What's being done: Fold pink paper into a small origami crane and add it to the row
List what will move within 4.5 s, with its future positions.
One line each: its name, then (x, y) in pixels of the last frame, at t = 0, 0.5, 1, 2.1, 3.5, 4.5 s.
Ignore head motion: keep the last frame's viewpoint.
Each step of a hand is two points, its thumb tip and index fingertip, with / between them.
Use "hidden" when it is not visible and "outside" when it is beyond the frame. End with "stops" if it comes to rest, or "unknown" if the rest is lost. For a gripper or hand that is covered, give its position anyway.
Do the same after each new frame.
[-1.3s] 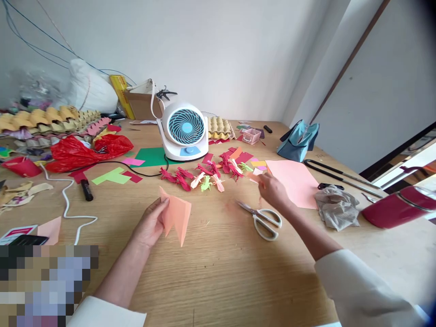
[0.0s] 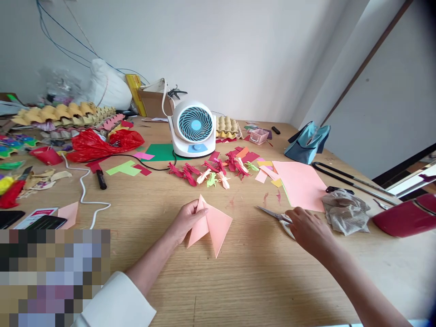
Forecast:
folded pink paper triangle: (198, 224) (207, 224) (215, 231) (222, 215) stops
folded pink paper triangle: (219, 228) (225, 231) (233, 245) (234, 228) (274, 196) (266, 198)
left hand: (211, 208)/(206, 212) (219, 208)/(212, 215) (223, 210)/(218, 216) (221, 213)/(215, 221) (209, 213)/(215, 210) (211, 213)/(217, 211)
right hand: (292, 222)/(285, 217) (226, 219)/(226, 221) (225, 225)/(233, 232) (233, 212)/(238, 221) (280, 195)/(281, 189) (265, 196)/(263, 190)

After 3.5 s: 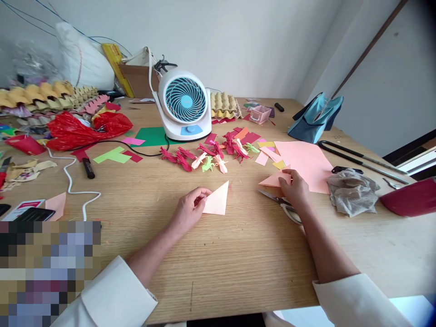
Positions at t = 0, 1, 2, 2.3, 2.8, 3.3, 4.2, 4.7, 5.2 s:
folded pink paper triangle: (217, 200) (219, 202) (223, 208) (222, 217) (224, 217) (224, 216) (219, 219) stops
folded pink paper triangle: (275, 179) (266, 182) (270, 180) stops
left hand: (204, 200)/(211, 197) (207, 200)/(213, 198) (226, 217)/(225, 198) (222, 213)/(233, 207) (223, 222)/(225, 216) (223, 220)/(223, 218) (212, 207)/(210, 213) stops
right hand: (281, 178)/(282, 172) (265, 180)/(263, 173) (238, 199)/(236, 200) (236, 207)/(231, 209) (231, 213)/(231, 216) (233, 211)/(234, 219) (229, 209)/(232, 214) stops

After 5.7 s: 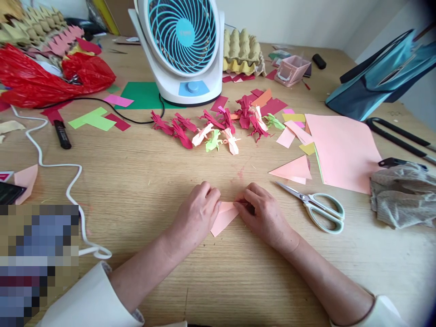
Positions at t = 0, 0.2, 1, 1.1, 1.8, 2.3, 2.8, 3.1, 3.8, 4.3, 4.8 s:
folded pink paper triangle: (224, 216) (224, 216) (225, 228) (227, 233) (226, 236) (227, 230) (228, 229) (229, 227) (228, 218) (230, 214) (232, 214)
left hand: (217, 201)/(219, 206) (219, 201)/(217, 206) (226, 216)/(221, 214) (227, 217)/(219, 218) (230, 227)/(223, 229) (229, 221)/(221, 227) (233, 222)/(224, 226) (227, 217)/(221, 225) (219, 208)/(213, 216) stops
right hand: (239, 202)/(239, 208) (239, 203)/(238, 208) (233, 215)/(235, 210) (234, 217)/(236, 211) (238, 224)/(243, 226) (242, 222)/(242, 223) (241, 223)/(247, 221) (244, 222)/(249, 219) (251, 209)/(256, 209) (248, 208)/(248, 201) (251, 204)/(253, 209)

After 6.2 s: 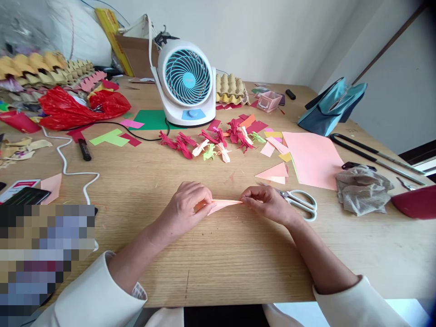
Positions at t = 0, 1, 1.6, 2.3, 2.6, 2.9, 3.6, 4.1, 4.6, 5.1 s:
folded pink paper triangle: (221, 204) (221, 211) (219, 208) (221, 210) (220, 210) (220, 214) (220, 215) (219, 218) (220, 218) (225, 215)
left hand: (213, 201)/(207, 208) (214, 202)/(208, 212) (210, 200)/(207, 208) (216, 204)/(211, 207) (214, 204)/(216, 201) (214, 205)/(215, 209) (215, 207)/(214, 213) (215, 207)/(212, 213) (216, 207)/(220, 206) (212, 220)/(228, 213)
right hand: (242, 199)/(243, 206) (243, 209)/(240, 216) (238, 207)/(238, 209) (234, 205)/(238, 207) (234, 203)/(238, 208) (231, 206)/(235, 210) (231, 206)/(236, 211) (233, 210)/(236, 214) (232, 207)/(232, 214) (253, 212)/(242, 211)

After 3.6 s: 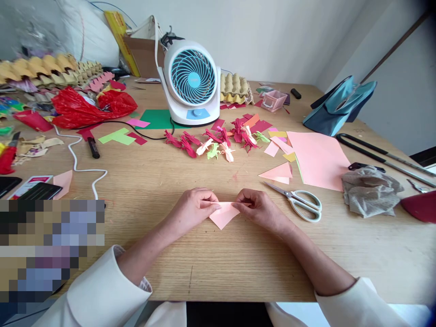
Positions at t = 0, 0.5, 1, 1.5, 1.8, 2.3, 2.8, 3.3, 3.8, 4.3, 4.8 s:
left hand: (219, 205)/(217, 211) (218, 205)/(215, 211) (219, 205)/(223, 204) (216, 218)/(231, 212) (217, 219)/(237, 209) (217, 220)/(238, 209) (217, 220)/(238, 208) (214, 223)/(236, 208) (197, 234)/(213, 219) (212, 209)/(210, 209) (214, 207)/(213, 207)
right hand: (234, 204)/(239, 209) (236, 208)/(239, 212) (235, 206)/(235, 212) (256, 211)/(245, 210) (248, 218)/(239, 212) (249, 220)/(241, 215) (248, 219)/(241, 212) (249, 219)/(240, 211) (250, 217)/(240, 210) stops

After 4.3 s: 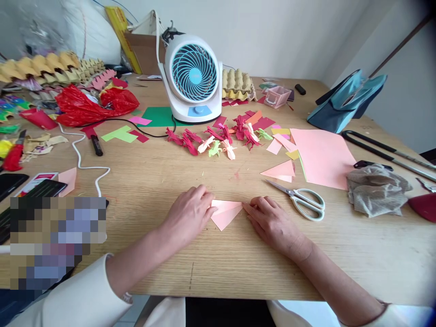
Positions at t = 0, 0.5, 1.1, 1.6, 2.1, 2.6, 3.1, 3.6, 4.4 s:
folded pink paper triangle: (224, 213) (225, 212) (220, 208) (222, 196) (225, 198) (219, 188) (220, 190) (223, 189) (234, 186)
left hand: (213, 206)/(211, 206) (214, 205)/(214, 205) (220, 200)/(219, 198) (229, 206)/(228, 203) (223, 195)/(213, 203) (215, 186)/(205, 193) (216, 187)/(204, 194) (215, 188)/(208, 194) (223, 197)/(225, 198)
right hand: (251, 214)/(243, 210) (253, 213)/(246, 208) (232, 206)/(238, 214) (231, 205)/(237, 212) (230, 206)/(240, 214) (237, 197)/(244, 204) (239, 196)/(243, 203) (243, 193)/(246, 198) (250, 196)/(252, 196)

